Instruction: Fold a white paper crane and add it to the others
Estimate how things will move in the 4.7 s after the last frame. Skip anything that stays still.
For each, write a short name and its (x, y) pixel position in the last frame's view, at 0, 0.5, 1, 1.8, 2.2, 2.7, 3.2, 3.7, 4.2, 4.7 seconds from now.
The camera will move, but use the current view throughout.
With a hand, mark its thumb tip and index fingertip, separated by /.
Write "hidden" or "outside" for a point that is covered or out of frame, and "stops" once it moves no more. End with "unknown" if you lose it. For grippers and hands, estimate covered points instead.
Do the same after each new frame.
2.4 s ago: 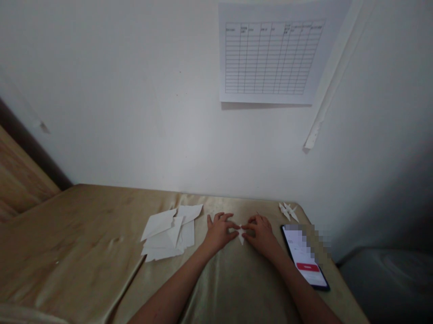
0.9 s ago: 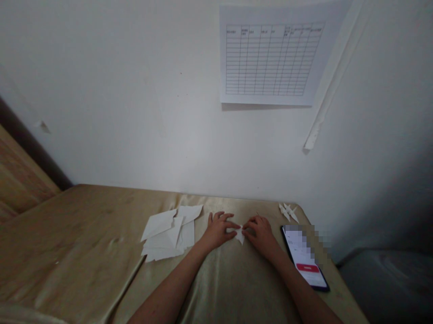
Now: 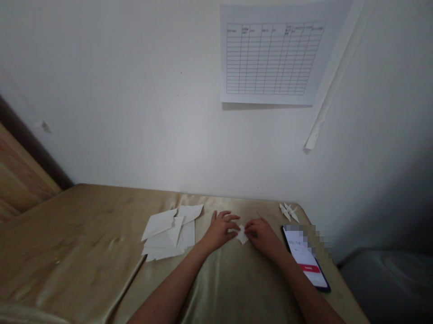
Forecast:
left hand: (237, 235)/(241, 232) (241, 244)/(242, 241) (242, 242)/(243, 242) (241, 233)/(242, 232) (240, 229)/(242, 229) (240, 228)/(242, 228) (240, 239)/(241, 227) (239, 231)/(241, 226) (239, 230)/(240, 225) (238, 231)/(241, 222)
right hand: (249, 234)/(244, 236) (249, 234)/(244, 235) (249, 234)/(244, 236) (244, 239)/(244, 234) (241, 234)/(242, 233) (244, 231)/(242, 231) (251, 234)/(245, 234) (247, 228)/(243, 225) stops

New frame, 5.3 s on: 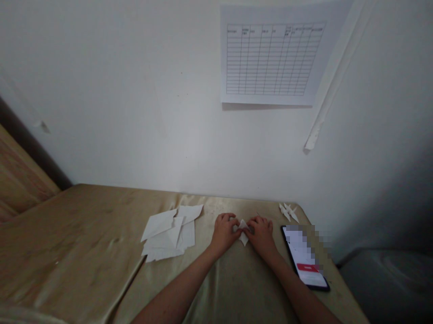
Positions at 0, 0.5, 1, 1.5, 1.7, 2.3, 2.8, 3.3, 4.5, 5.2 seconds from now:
left hand: (240, 231)/(240, 227) (238, 231)/(241, 222) (237, 230)/(239, 226) (239, 237)/(240, 226) (239, 240)/(239, 226) (242, 240)/(240, 226) (242, 246)/(239, 225) (241, 246)/(239, 226) (240, 228)/(241, 226) (241, 228)/(240, 222)
right hand: (245, 228)/(245, 227) (248, 231)/(245, 226) (248, 230)/(245, 228) (249, 233)/(246, 230) (248, 232)/(246, 230) (246, 231)/(246, 230) (244, 231)/(245, 231) (247, 231)/(245, 231) (243, 235)/(243, 236) (243, 230)/(243, 231)

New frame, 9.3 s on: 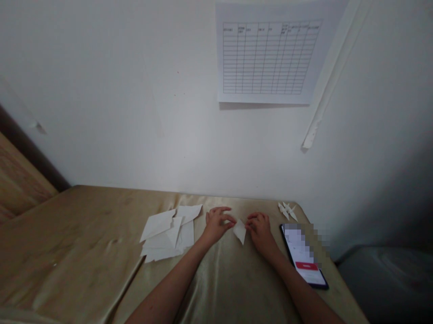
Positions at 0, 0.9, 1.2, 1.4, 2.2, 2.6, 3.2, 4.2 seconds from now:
right hand: (249, 226)/(246, 227) (247, 227)/(245, 228) (246, 229)/(244, 229) (246, 230)/(244, 230) (237, 234)/(243, 229) (239, 238)/(244, 230) (238, 239)/(244, 230) (241, 225)/(241, 225)

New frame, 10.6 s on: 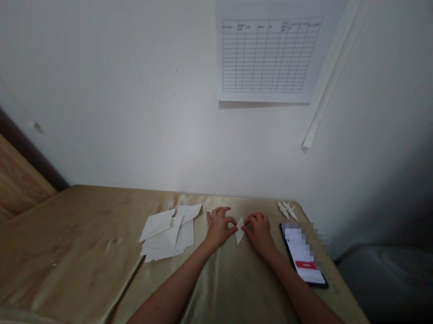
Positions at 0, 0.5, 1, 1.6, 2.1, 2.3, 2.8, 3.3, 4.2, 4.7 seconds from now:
left hand: (236, 230)/(236, 226) (236, 234)/(238, 230) (237, 234)/(241, 225) (236, 233)/(240, 216) (236, 230)/(236, 227) (236, 235)/(237, 227) (237, 245)/(237, 227) (235, 235)/(236, 229) (235, 229)/(234, 224) (234, 224)/(235, 222)
right hand: (244, 225)/(245, 225) (244, 230)/(244, 230) (243, 230)/(241, 226) (246, 227)/(246, 220) (244, 231)/(243, 227) (244, 235)/(243, 227) (241, 244)/(244, 227) (244, 235)/(245, 227) (244, 229)/(243, 224) (245, 227)/(246, 229)

